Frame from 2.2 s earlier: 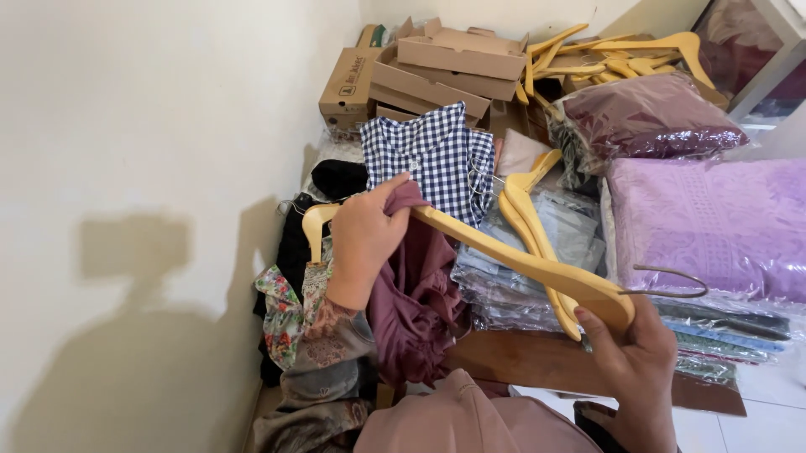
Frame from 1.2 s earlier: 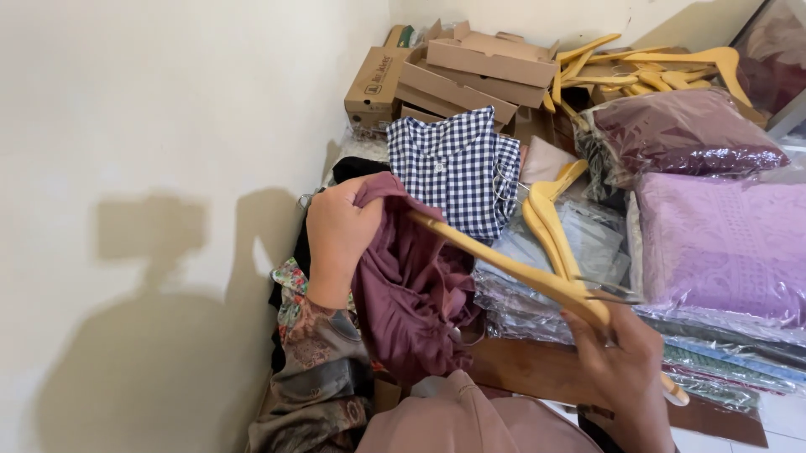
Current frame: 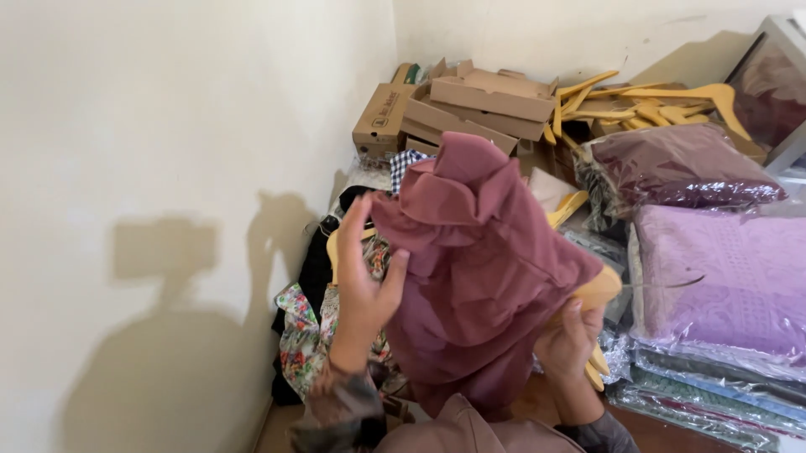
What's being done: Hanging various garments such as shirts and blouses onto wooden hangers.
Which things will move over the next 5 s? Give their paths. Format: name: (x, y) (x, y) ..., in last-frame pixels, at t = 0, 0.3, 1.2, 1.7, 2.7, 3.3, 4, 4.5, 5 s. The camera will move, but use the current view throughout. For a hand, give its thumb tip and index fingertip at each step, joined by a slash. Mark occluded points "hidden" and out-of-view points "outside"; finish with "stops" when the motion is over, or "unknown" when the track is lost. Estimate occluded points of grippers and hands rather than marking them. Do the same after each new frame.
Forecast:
wooden hanger: (597, 287) (632, 266) (661, 266) (560, 277) (418, 234) (369, 231) (381, 241) (389, 259) (354, 250)
mauve ruffled blouse: (485, 271) (494, 257) (546, 283) (475, 315) (427, 318) (400, 315) (432, 316) (444, 316) (427, 318)
left hand: (400, 241)/(369, 199) (402, 230)/(404, 211) (477, 275)/(473, 275) (470, 256)/(468, 218) (395, 256)/(380, 226) (349, 257)/(338, 225) (361, 263)/(341, 224) (369, 279)/(358, 252) (338, 272)/(318, 247)
right hand: (573, 298)/(584, 275) (616, 278)/(623, 269) (634, 286)/(627, 252) (560, 290)/(564, 272) (488, 313)/(489, 300) (585, 279)/(578, 271) (541, 270)/(549, 272) (563, 265)/(580, 236) (550, 276)/(546, 249)

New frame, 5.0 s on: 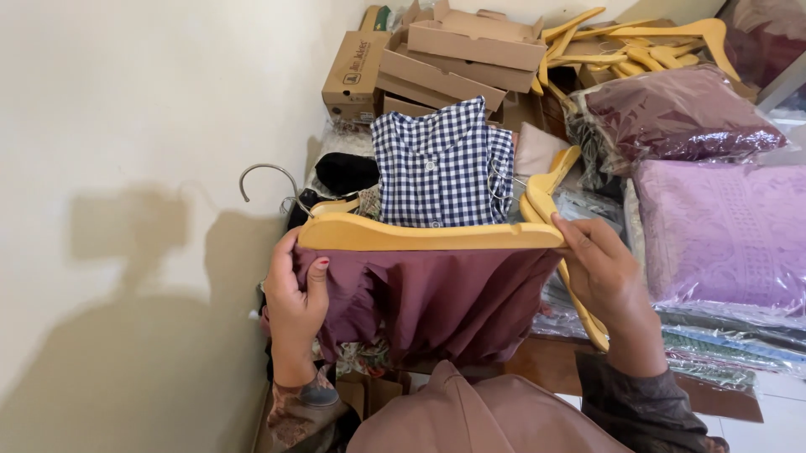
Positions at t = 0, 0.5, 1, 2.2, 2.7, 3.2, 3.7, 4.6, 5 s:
wooden hanger: (343, 232) (349, 233) (360, 253) (393, 340) (420, 269) stops
mauve ruffled blouse: (428, 299) (427, 297) (434, 318) (402, 304) (401, 293) (394, 302) (395, 301) (398, 283) (402, 277)
left hand: (326, 256)/(301, 229) (328, 254)/(307, 230) (326, 260)/(314, 235) (370, 340)/(363, 319) (420, 324)/(426, 303) (429, 302)/(428, 295) (458, 293)/(445, 276) (474, 252)/(468, 231) (477, 256)/(471, 234)
right hand: (558, 244)/(554, 216) (560, 229)/(561, 208) (559, 287)/(541, 281) (441, 347)/(447, 331) (436, 343)/(443, 312) (468, 312)/(465, 295) (487, 273)/(487, 273) (495, 265)/(493, 258) (493, 262)/(490, 255)

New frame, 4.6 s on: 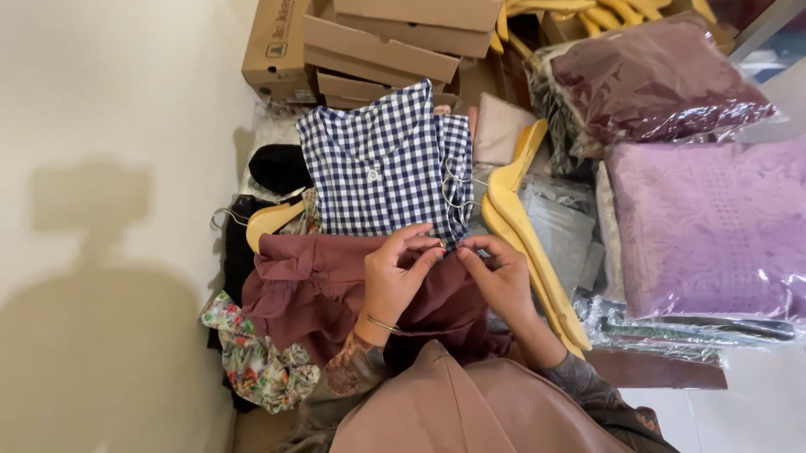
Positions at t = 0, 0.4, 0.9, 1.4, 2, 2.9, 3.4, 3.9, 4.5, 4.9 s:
wooden hanger: (358, 320) (358, 320) (358, 320) (358, 320) (358, 320) (358, 320) (358, 320) (358, 320) (457, 229) (465, 285)
mauve ruffled blouse: (353, 289) (356, 283) (353, 282) (349, 281) (348, 285) (348, 282) (383, 285) (373, 306) (411, 276) (419, 292)
left hand: (437, 248)/(428, 223) (441, 253)/(432, 227) (437, 251)/(430, 226) (440, 253)/(442, 243) (437, 259)/(440, 248) (399, 220)/(400, 211) (343, 176)/(346, 171) (346, 198)/(349, 187) (327, 235)/(248, 214) (240, 207)/(246, 197)
right hand: (463, 254)/(461, 245) (461, 252)/(457, 243) (449, 262)/(446, 248) (451, 258)/(451, 249) (448, 254)/(453, 246) (445, 289)/(455, 270) (419, 348)/(426, 289) (460, 303)/(451, 283) (529, 269)/(528, 251) (558, 279)/(554, 261)

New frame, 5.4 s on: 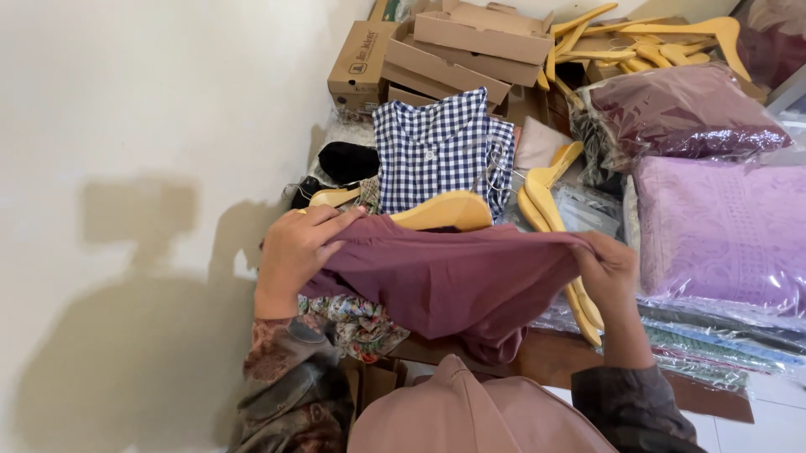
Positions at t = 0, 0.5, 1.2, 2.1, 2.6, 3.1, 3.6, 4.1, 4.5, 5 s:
wooden hanger: (456, 210) (439, 193) (460, 188) (465, 185) (445, 187) (526, 53) (423, 64) (347, 255) (213, 261) (295, 193)
mauve ruffled blouse: (447, 277) (434, 283) (438, 280) (441, 279) (428, 282) (437, 184) (375, 188) (370, 293) (331, 265) (343, 258)
left hand: (342, 246)/(359, 205) (323, 237)/(333, 197) (332, 218)/(328, 202) (316, 233)/(316, 219) (294, 235)/(294, 228) (452, 308)/(388, 262) (310, 238)/(309, 228) (277, 311)/(230, 283) (244, 348)/(224, 350) (306, 266)/(307, 273)
right hand: (572, 244)/(567, 240) (522, 268)/(533, 223) (555, 256)/(565, 232) (572, 226)/(577, 216) (524, 251)/(532, 206) (515, 214)/(518, 197) (472, 201)/(467, 192) (464, 222)/(448, 209) (425, 221)/(416, 179) (462, 270)/(453, 245)

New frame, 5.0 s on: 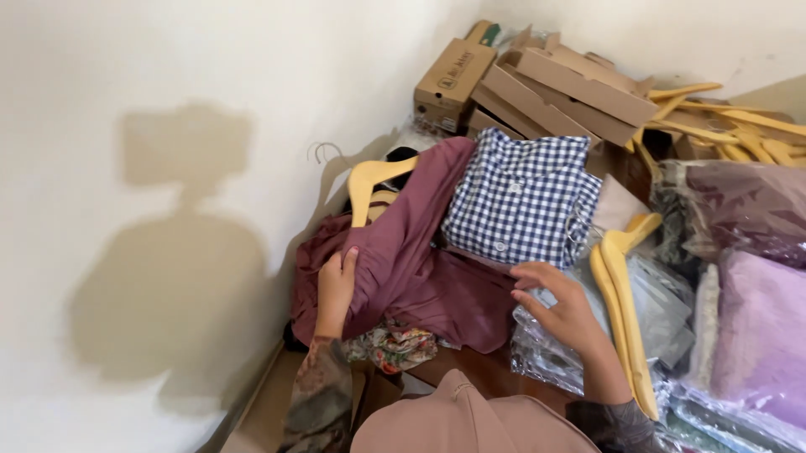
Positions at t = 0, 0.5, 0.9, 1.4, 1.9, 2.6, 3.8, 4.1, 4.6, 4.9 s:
wooden hanger: (366, 177) (385, 204) (395, 204) stops
mauve ruffled blouse: (390, 252) (384, 263) (344, 272) stops
navy and white checkered shirt: (519, 199) (519, 199) (519, 199) (519, 199) (530, 193) (436, 254) (430, 263) stops
left hand: (355, 250)/(351, 256) (382, 265)/(359, 248) (465, 305)/(462, 276) (467, 325)/(471, 305) (454, 319)/(456, 301) (382, 299)/(396, 284) (424, 290)/(418, 282) (423, 285)/(420, 284) stops
right hand: (516, 297)/(514, 271) (573, 331)/(577, 315) (606, 337)/(640, 310) (606, 318)/(641, 292) (531, 258)/(518, 225) (457, 332)/(445, 329) (430, 290)/(430, 286) (431, 289)/(431, 287) (425, 295)/(431, 282) (428, 295)/(429, 288)

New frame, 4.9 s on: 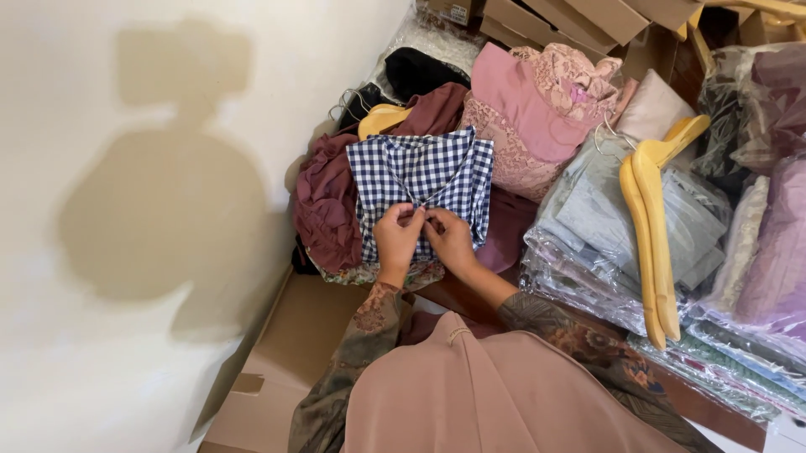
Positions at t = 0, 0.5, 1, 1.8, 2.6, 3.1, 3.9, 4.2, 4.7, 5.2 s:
navy and white checkered shirt: (419, 193) (419, 190) (423, 191) (428, 171) (430, 175) (427, 172) (439, 216) (437, 209) stops
left hand: (422, 208)/(415, 207) (406, 209)/(407, 206) (403, 212)/(405, 209) (425, 224)/(423, 213) (421, 226)/(422, 224) (414, 220)/(414, 228) (449, 220)/(441, 206) (445, 223)/(442, 210) (440, 231)/(438, 225) (433, 230)/(431, 228)
right hand: (424, 222)/(426, 215) (426, 228)/(429, 223) (426, 231)/(432, 227) (441, 227)/(444, 223) (435, 233)/(433, 229) (427, 242)/(431, 226) (464, 200)/(468, 191) (451, 230)/(457, 218) (446, 231)/(450, 234) (443, 237)/(445, 233)

